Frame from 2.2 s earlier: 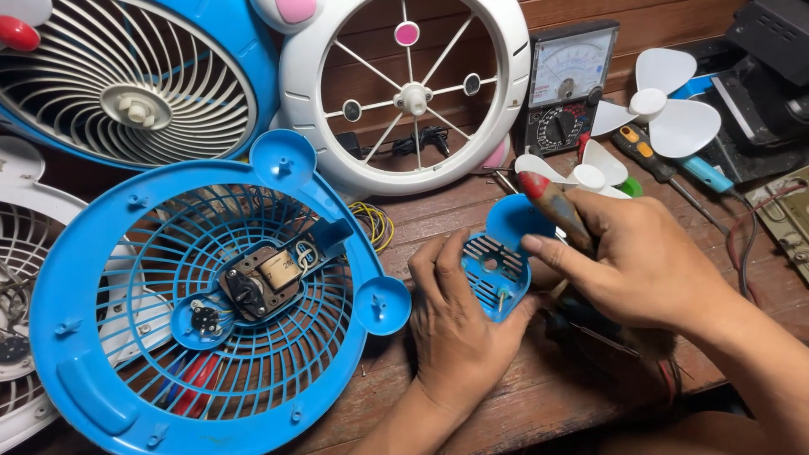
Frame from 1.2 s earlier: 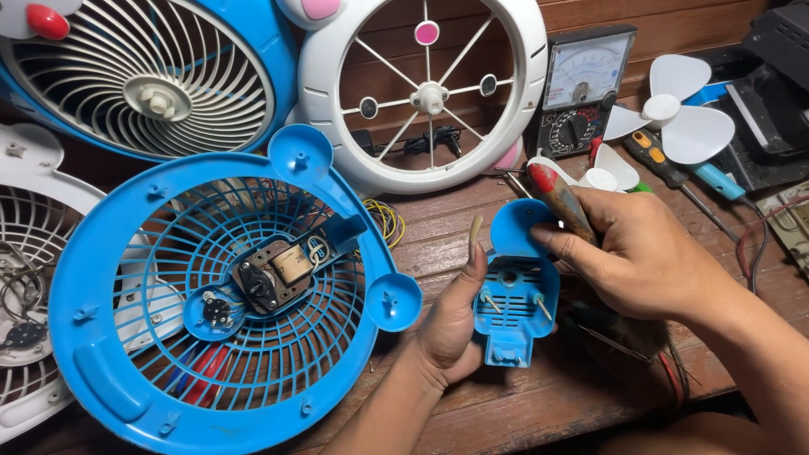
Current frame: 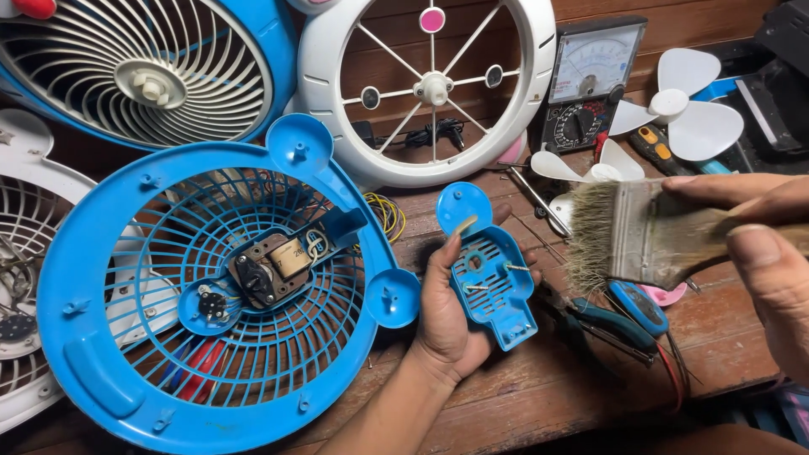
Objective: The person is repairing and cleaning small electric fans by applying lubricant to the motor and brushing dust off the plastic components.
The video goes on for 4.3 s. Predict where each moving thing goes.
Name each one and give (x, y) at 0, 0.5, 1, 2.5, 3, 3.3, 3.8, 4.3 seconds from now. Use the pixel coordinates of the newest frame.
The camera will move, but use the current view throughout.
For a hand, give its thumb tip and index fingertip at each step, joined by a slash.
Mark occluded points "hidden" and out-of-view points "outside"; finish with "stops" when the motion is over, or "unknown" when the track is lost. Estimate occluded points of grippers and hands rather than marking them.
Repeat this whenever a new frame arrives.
small blue plastic motor cover: (488, 269) (488, 271) (491, 288) (500, 287) (504, 279) (501, 277) (495, 275) (491, 274)
paintbrush with red-tipped wooden handle: (670, 233) (562, 307) (551, 292) (597, 284) (549, 321) (543, 328) (716, 262) (626, 240)
left hand: (458, 236)/(508, 212) (432, 232)/(519, 240) (432, 236)/(528, 243) (432, 236)/(537, 246) (428, 239)/(545, 261) (420, 241)/(543, 264) (445, 241)/(517, 233) (434, 241)/(502, 242)
right hand: (742, 231)/(715, 216) (580, 354)/(560, 319) (578, 342)/(570, 302) (669, 324)/(645, 278) (581, 383)/(530, 341) (580, 407)/(530, 369) (768, 226)/(741, 194) (613, 271)/(610, 232)

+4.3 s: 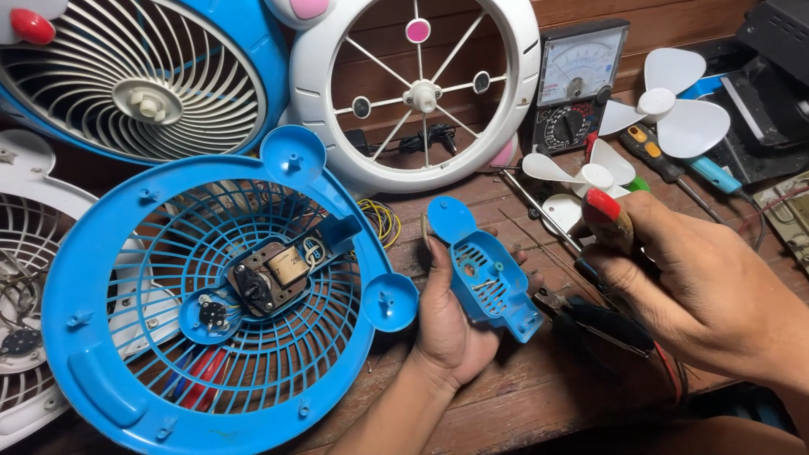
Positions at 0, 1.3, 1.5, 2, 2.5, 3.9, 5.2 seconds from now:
small blue plastic motor cover: (484, 272) (497, 269) (496, 268) (502, 260) (507, 249) (582, 237) (472, 255)
paintbrush with red-tipped wooden handle: (613, 234) (545, 277) (559, 265) (543, 253) (558, 242) (653, 242) (555, 273)
left hand: (426, 241)/(495, 240) (464, 270)/(525, 251) (450, 259)/(519, 242) (462, 269)/(515, 244) (450, 252)/(473, 221) (551, 333)/(552, 275) (423, 244)/(482, 222)
right hand: (602, 265)/(598, 226) (531, 301)/(545, 298) (530, 292)/(557, 286) (507, 332)/(515, 220) (516, 310)/(567, 273) (589, 308)/(628, 231) (554, 286)/(543, 258)

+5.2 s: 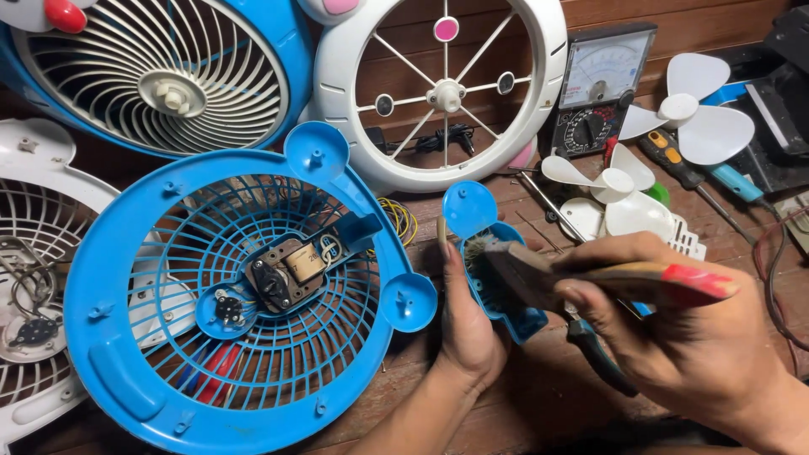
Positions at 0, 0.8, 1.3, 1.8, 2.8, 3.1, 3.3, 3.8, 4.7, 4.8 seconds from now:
small blue plastic motor cover: (490, 259) (493, 248) (501, 261) (495, 256) (481, 258) (508, 300) (508, 375) (471, 338) (474, 294) (482, 281)
paintbrush with red-tipped wooden handle: (582, 281) (538, 331) (548, 314) (696, 225) (642, 294) (719, 291) (725, 277) (746, 254) (687, 283) (687, 277)
left hand: (442, 246)/(501, 225) (453, 245)/(515, 238) (450, 252)/(460, 205) (466, 260)/(484, 219) (460, 281)/(466, 226) (510, 354)/(484, 256) (460, 374)/(492, 323) (482, 408)/(427, 293) (476, 341)/(434, 266) (486, 325)/(453, 239)
right hand: (580, 294)/(568, 265) (577, 309)/(566, 292) (574, 304)/(570, 272) (769, 298)/(783, 263) (615, 324)/(592, 293) (778, 277)/(749, 266) (781, 240)/(744, 244) (696, 243)/(666, 249) (582, 290)/(618, 272) (579, 290)/(612, 265)

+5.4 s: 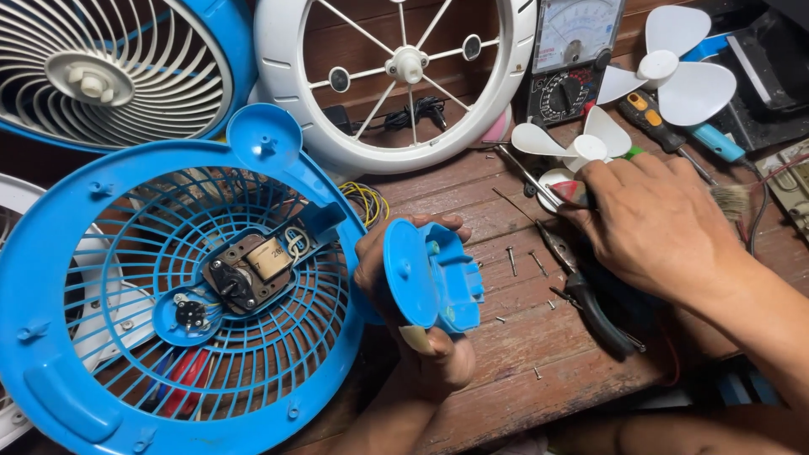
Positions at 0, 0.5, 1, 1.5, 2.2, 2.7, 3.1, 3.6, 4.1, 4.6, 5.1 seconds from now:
small blue plastic motor cover: (432, 277) (394, 304) (397, 296) (398, 290) (403, 292) (415, 292) (495, 263) (481, 246) (492, 249) stops
paintbrush with red-tipped wooden handle: (651, 197) (654, 225) (654, 225) (654, 225) (654, 225) (654, 225) (626, 202) (695, 190) (584, 358) (680, 346) (740, 338)
left hand: (435, 342)/(404, 234) (392, 380)/(383, 238) (387, 364)/(384, 235) (392, 362)/(381, 231) (403, 360)/(387, 234) (420, 368)/(382, 240) (476, 293)/(487, 214) (421, 223)/(496, 205) (458, 263)/(497, 205) (447, 290)/(486, 203) (431, 255)/(486, 214)
right hand: (571, 211)/(601, 190) (515, 288)/(521, 244) (487, 299)/(525, 275) (478, 296)/(514, 273) (557, 237)/(584, 204) (603, 222)/(631, 178) (594, 228)/(618, 176) (683, 189)/(686, 170) (575, 338)/(528, 296) (639, 318)/(611, 305) (659, 303)/(617, 274)

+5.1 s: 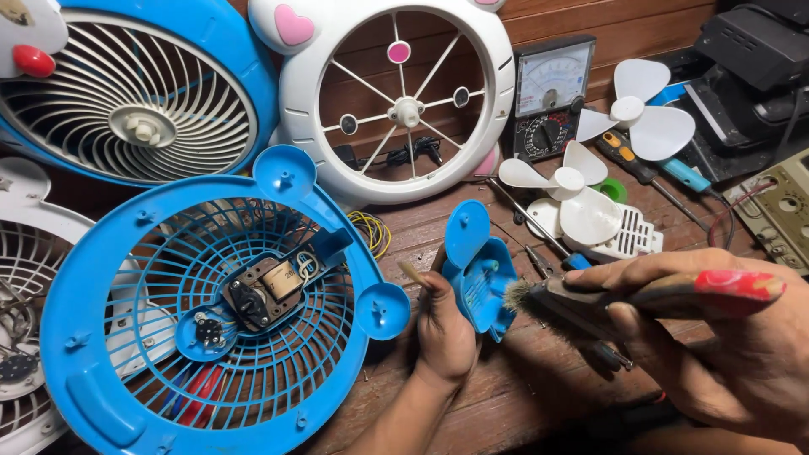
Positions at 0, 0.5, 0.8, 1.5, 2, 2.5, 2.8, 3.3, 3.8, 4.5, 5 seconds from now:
small blue plastic motor cover: (479, 272) (470, 265) (467, 266) (461, 255) (457, 259) (461, 262) (460, 263) (472, 267) (481, 277) (494, 287) (471, 280)
paintbrush with red-tipped wooden handle: (619, 303) (555, 316) (551, 309) (571, 343) (588, 340) (618, 312) (604, 325) (618, 289) (614, 270) (619, 284) (624, 280)
left hand: (424, 274)/(474, 238) (421, 277)/(465, 224) (412, 271)/(470, 229) (399, 250)/(483, 234) (391, 252)/(470, 232) (393, 254)/(472, 232) (392, 255)/(471, 234) (399, 256)/(484, 235) (407, 262)/(497, 237) (420, 260)/(523, 265) (392, 254)/(495, 240)
right hand: (618, 309)/(584, 286) (581, 339)/(545, 299) (573, 332)/(544, 291) (627, 375)/(555, 354) (644, 399)/(572, 360) (705, 400)/(611, 333) (673, 378)/(593, 347) (660, 325)/(634, 292) (621, 273)/(615, 246) (608, 281)/(596, 273) (620, 286)/(612, 276)

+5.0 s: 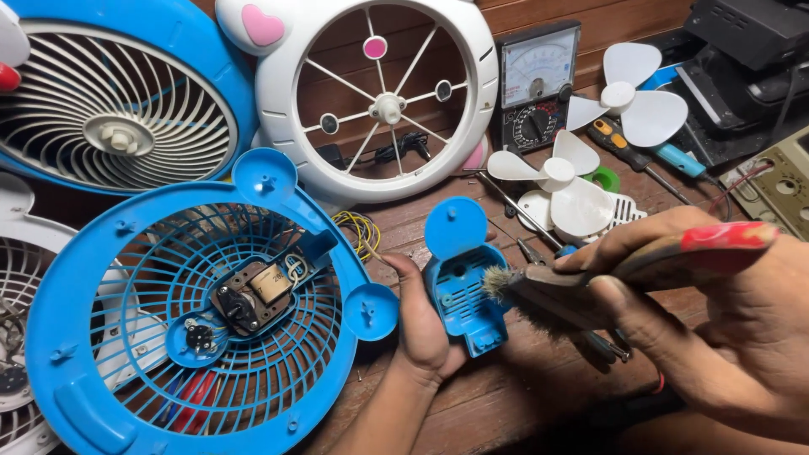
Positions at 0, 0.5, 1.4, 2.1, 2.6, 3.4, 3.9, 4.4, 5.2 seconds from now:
small blue plastic motor cover: (464, 279) (479, 283) (461, 269) (453, 267) (455, 262) (447, 265) (450, 266) (480, 259) (468, 270)
paintbrush with red-tipped wooden handle: (600, 281) (514, 338) (523, 342) (507, 329) (556, 319) (510, 320) (529, 310) (536, 296) (525, 263)
left hand: (383, 255)/(487, 238) (401, 269)/(509, 274) (387, 264)/(485, 245) (423, 300)/(454, 239) (417, 285)/(456, 299) (427, 280)/(444, 304) (424, 279)/(448, 251) (492, 288)/(457, 217) (451, 273)/(455, 222)
right hand: (606, 284)/(599, 273) (520, 375)/(486, 334) (551, 374)/(503, 331) (551, 341)/(491, 329) (607, 368)/(552, 321) (550, 365)/(504, 334) (557, 364)/(511, 313) (536, 309)/(507, 274) (507, 287)/(492, 256)

